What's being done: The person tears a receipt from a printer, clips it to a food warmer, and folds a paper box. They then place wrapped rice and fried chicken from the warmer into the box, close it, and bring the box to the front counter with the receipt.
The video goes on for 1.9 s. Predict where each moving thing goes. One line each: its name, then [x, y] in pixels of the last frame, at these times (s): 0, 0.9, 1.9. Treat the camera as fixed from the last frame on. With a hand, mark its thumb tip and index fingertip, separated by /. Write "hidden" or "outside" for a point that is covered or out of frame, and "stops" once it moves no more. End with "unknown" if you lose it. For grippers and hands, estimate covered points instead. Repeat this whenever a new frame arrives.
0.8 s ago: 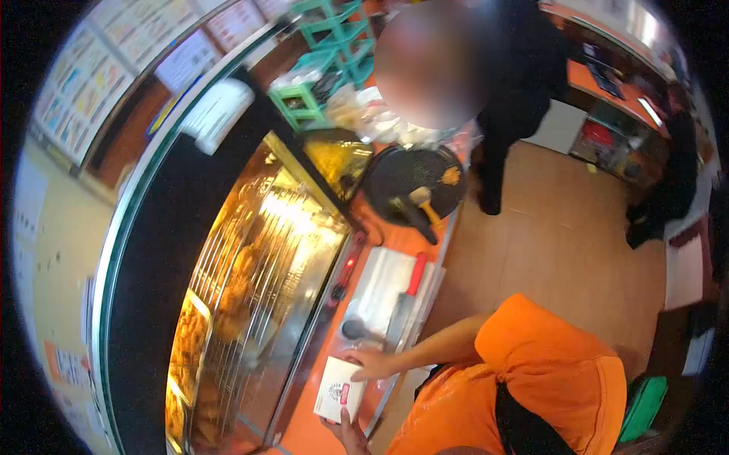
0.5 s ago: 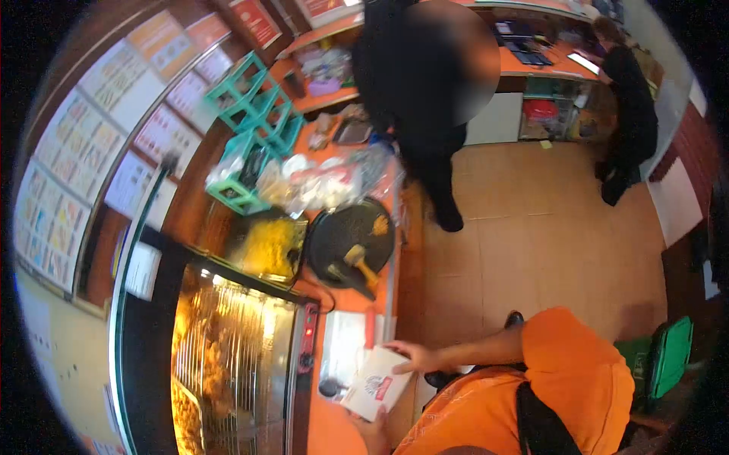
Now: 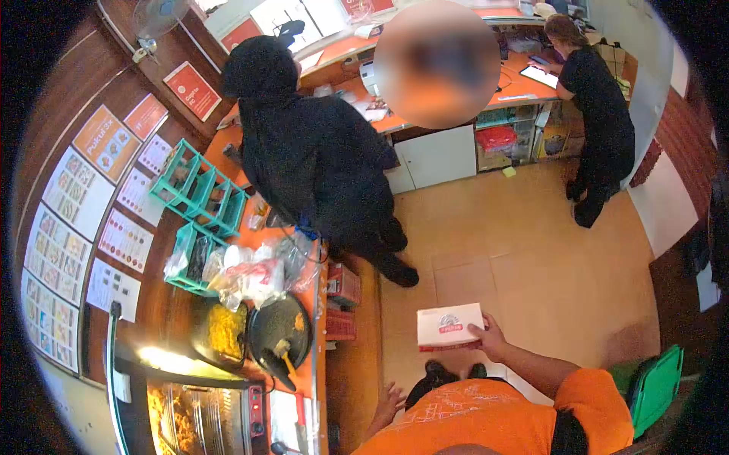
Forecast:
white paper food box with red logo: [450, 326] [433, 96] [430, 99]
left hand: [396, 387]/[391, 381] [440, 144]/[439, 143] [383, 86]/[374, 87]
right hand: [470, 323]/[477, 309] [442, 91]/[451, 92] [393, 79]/[393, 77]

